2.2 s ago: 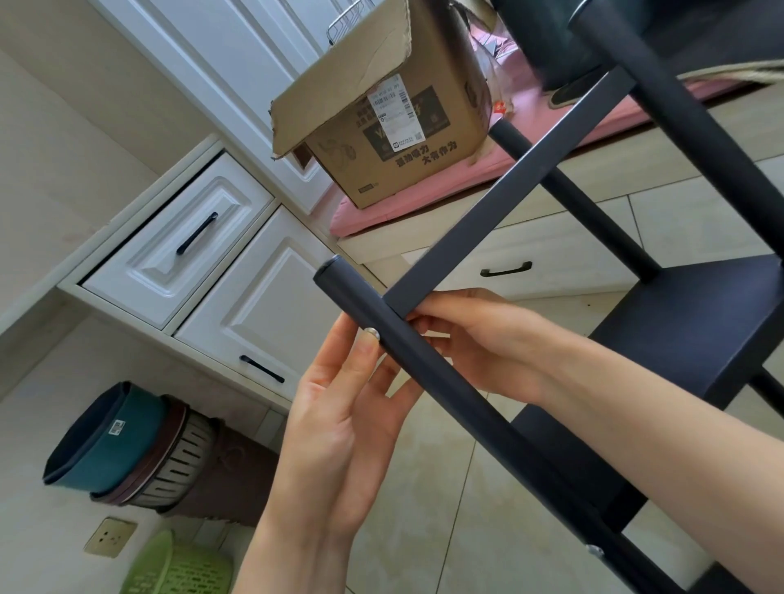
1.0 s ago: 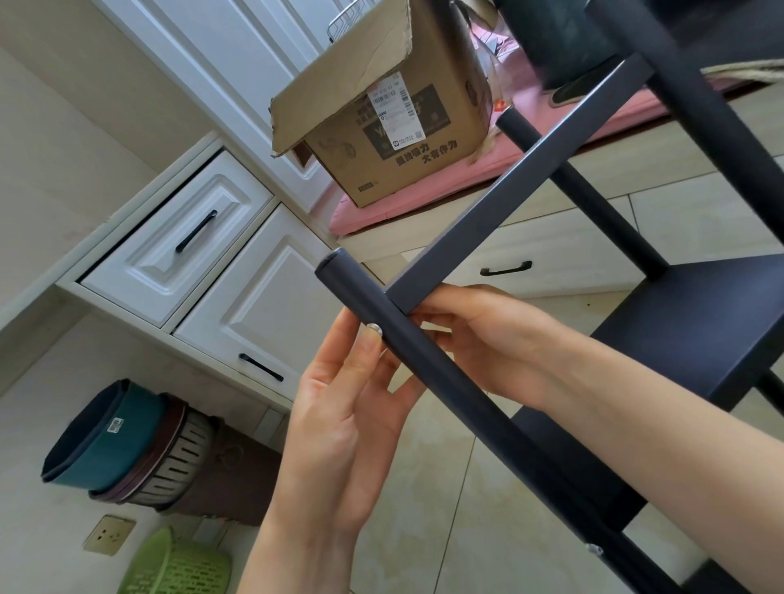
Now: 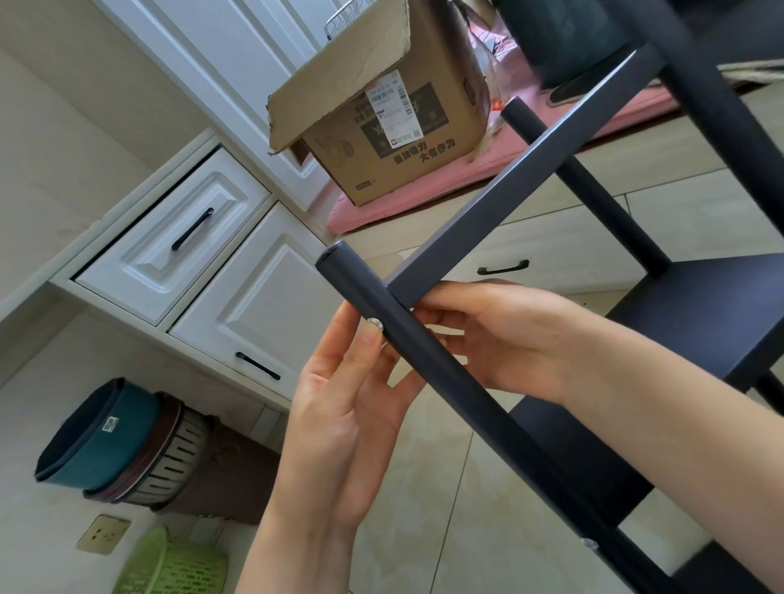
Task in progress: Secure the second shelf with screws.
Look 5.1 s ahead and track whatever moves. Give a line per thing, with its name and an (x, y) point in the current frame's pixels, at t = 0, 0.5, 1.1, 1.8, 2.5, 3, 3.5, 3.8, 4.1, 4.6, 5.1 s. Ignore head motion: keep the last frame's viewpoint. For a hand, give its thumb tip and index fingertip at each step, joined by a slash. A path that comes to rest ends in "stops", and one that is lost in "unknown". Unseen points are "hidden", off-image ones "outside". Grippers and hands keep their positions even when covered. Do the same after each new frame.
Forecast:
black three-tier shelf rack: (600, 325) (610, 382) (646, 436) (634, 474) (693, 536) (737, 562) (716, 548) (718, 545) (725, 551) (736, 561) (709, 521)
left hand: (379, 327)/(399, 280) (400, 349)/(388, 293) (366, 372)/(390, 287) (360, 378)/(368, 326) (374, 396)/(382, 339) (373, 411)/(382, 360) (371, 402)/(374, 345) (364, 404)/(375, 353) (371, 404)/(368, 386) (372, 416)/(360, 402) (429, 389)/(376, 333)
right hand: (403, 295)/(386, 304) (481, 176)/(459, 215) (524, 218)/(534, 205) (528, 314)/(542, 312) (561, 345)/(572, 352) (628, 317)/(599, 335) (687, 252)/(698, 288) (686, 251)/(705, 287) (690, 246)/(717, 282) (706, 246)/(766, 297) (617, 275)/(576, 320)

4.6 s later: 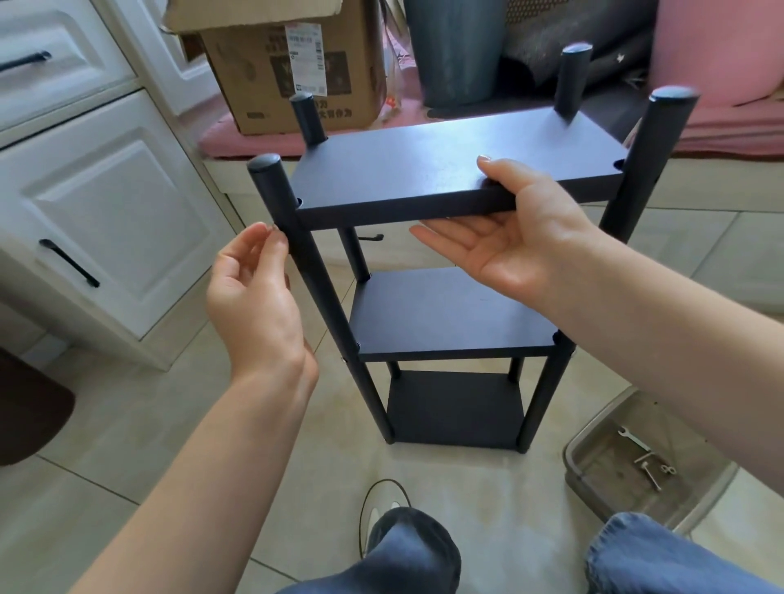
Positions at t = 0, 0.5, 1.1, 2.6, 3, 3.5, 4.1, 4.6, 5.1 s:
black three-tier shelf rack: (447, 306) (443, 307) (465, 300) (457, 291) (444, 298) (484, 303) (538, 289) (550, 295) (528, 304)
left hand: (276, 236)/(269, 225) (319, 230)/(288, 188) (407, 245)/(346, 209) (571, 213)/(557, 168) (604, 230)/(535, 176) (662, 236)/(590, 190) (686, 253)/(641, 205) (691, 255)/(655, 205) (685, 258)/(648, 210)
right hand: (466, 163)/(477, 184) (434, 171)/(411, 201) (671, 205)/(659, 209) (581, 258)/(573, 247) (563, 266)/(556, 260) (626, 402)/(624, 403) (605, 500)/(607, 489) (583, 540)/(583, 521) (607, 510)/(611, 520)

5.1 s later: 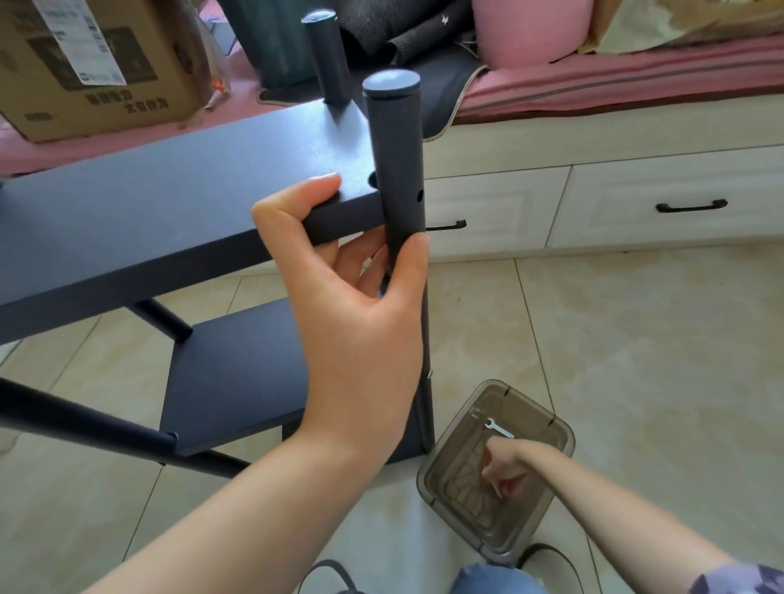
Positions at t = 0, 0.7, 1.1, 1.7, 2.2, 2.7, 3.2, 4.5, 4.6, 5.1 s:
black three-tier shelf rack: (239, 343) (148, 393) (106, 415) (134, 397) (125, 400) (132, 393) (114, 397) (121, 388) (131, 387) (135, 383)
silver screw: hidden (444, 338) (420, 274) (415, 272) (399, 268) (392, 258) hidden hidden hidden hidden
left hand: (428, 248)/(357, 202) (398, 282)/(304, 216) (353, 304)/(249, 206) (301, 228)/(351, 236) (282, 225)/(344, 232) (301, 232)/(347, 233) (278, 238)/(345, 226) (292, 218)/(359, 217) (297, 215)/(363, 215) (304, 217)/(370, 218)
right hand: (492, 477)/(496, 486) (445, 348)/(467, 337) (421, 327)/(464, 307) (420, 323)/(461, 301) (397, 305)/(418, 292) (383, 258)/(404, 280) (367, 236)/(411, 306) (389, 192)/(411, 291) (390, 189)/(403, 294) (396, 207)/(430, 298)

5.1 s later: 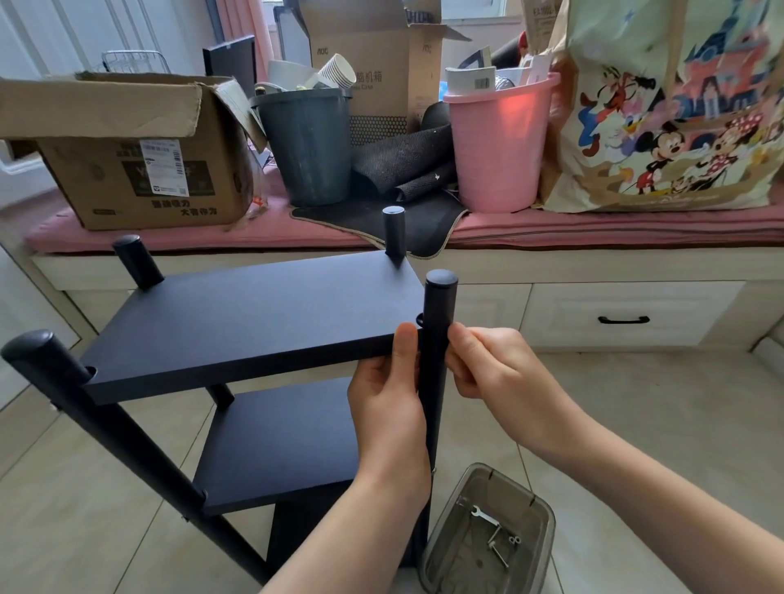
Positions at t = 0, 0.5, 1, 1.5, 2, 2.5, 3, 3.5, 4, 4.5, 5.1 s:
black three-tier shelf rack: (282, 423) (283, 421) (283, 419) (285, 416) (284, 420) (286, 421) (285, 419) (282, 424) (225, 443) (218, 450) (169, 445)
silver screw: hidden (451, 335) (453, 331) (453, 333) (457, 333) (455, 335) (455, 321) (441, 322) hidden hidden hidden
left hand: (406, 326)/(427, 325) (406, 325)/(430, 324) (407, 321)/(440, 332) (409, 322)/(437, 325) (410, 320)/(438, 325) (413, 325)/(438, 329) (411, 322)/(434, 321) (388, 331)/(401, 332) (326, 355)/(347, 353) (317, 359)/(341, 354) (247, 349)/(287, 349)
right hand: (448, 321)/(474, 374) (457, 328)/(460, 367) (450, 329)/(449, 374) (450, 340)/(460, 347) (457, 313)/(470, 369) (444, 331)/(460, 387) (449, 321)/(463, 370) (435, 344)/(434, 326) (373, 374)/(343, 333) (362, 379)/(330, 338) (279, 377)/(258, 343)

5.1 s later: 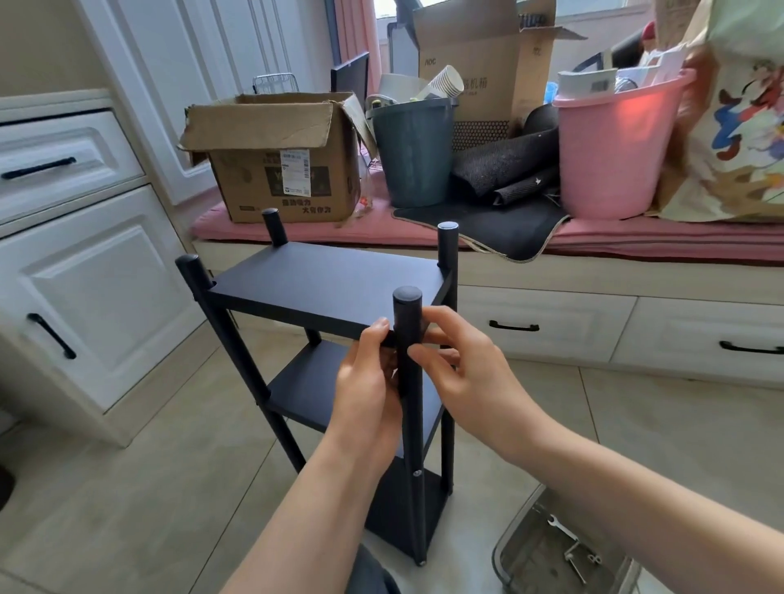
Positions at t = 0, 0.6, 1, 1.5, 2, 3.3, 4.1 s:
black three-tier shelf rack: (328, 386) (326, 386) (321, 393) (332, 391) (348, 396) (414, 389) (385, 403)
left hand: (384, 322)/(413, 326) (383, 322)/(409, 337) (386, 326)/(407, 342) (404, 319)/(423, 332) (485, 344)/(460, 333) (544, 344)/(510, 322) (516, 342)/(483, 325)
right hand: (411, 347)/(398, 317) (406, 347)/(426, 343) (407, 351)/(430, 364) (424, 327)/(416, 372) (485, 361)/(475, 388) (582, 545)/(570, 547) (535, 466)/(528, 472)

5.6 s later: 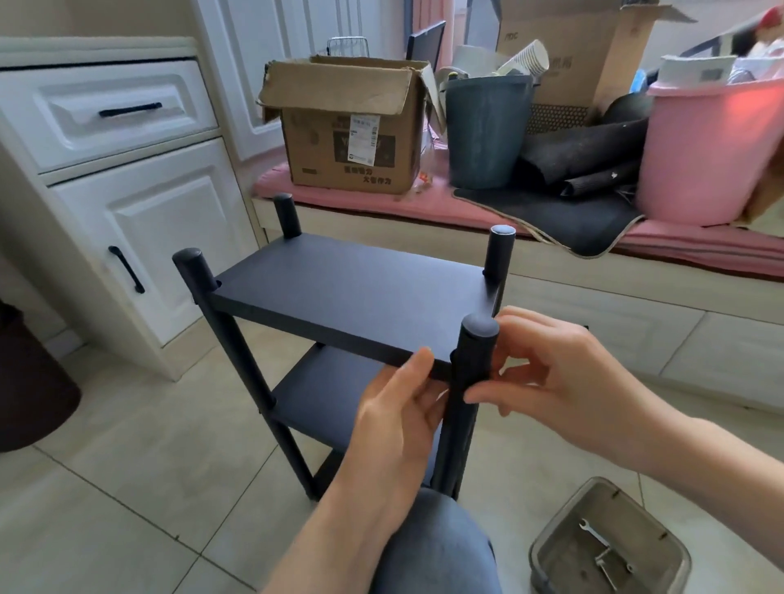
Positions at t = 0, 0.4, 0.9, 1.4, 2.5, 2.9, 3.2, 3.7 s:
black three-tier shelf rack: (349, 386) (332, 387) (334, 382) (373, 349) (399, 343) (427, 359) (438, 364) (440, 364)
left hand: (441, 350)/(465, 351) (428, 337)/(452, 357) (413, 331)/(433, 350) (415, 278)/(436, 319) (430, 297)/(378, 283) (444, 354)/(429, 292) (460, 357)/(432, 293) (465, 355)/(438, 298)
right hand: (466, 392)/(468, 362) (462, 393)/(465, 364) (443, 391)/(452, 367) (436, 342)/(444, 315) (440, 339)/(449, 312) (507, 309)/(488, 299) (499, 333)/(490, 333) (529, 294)/(528, 322)

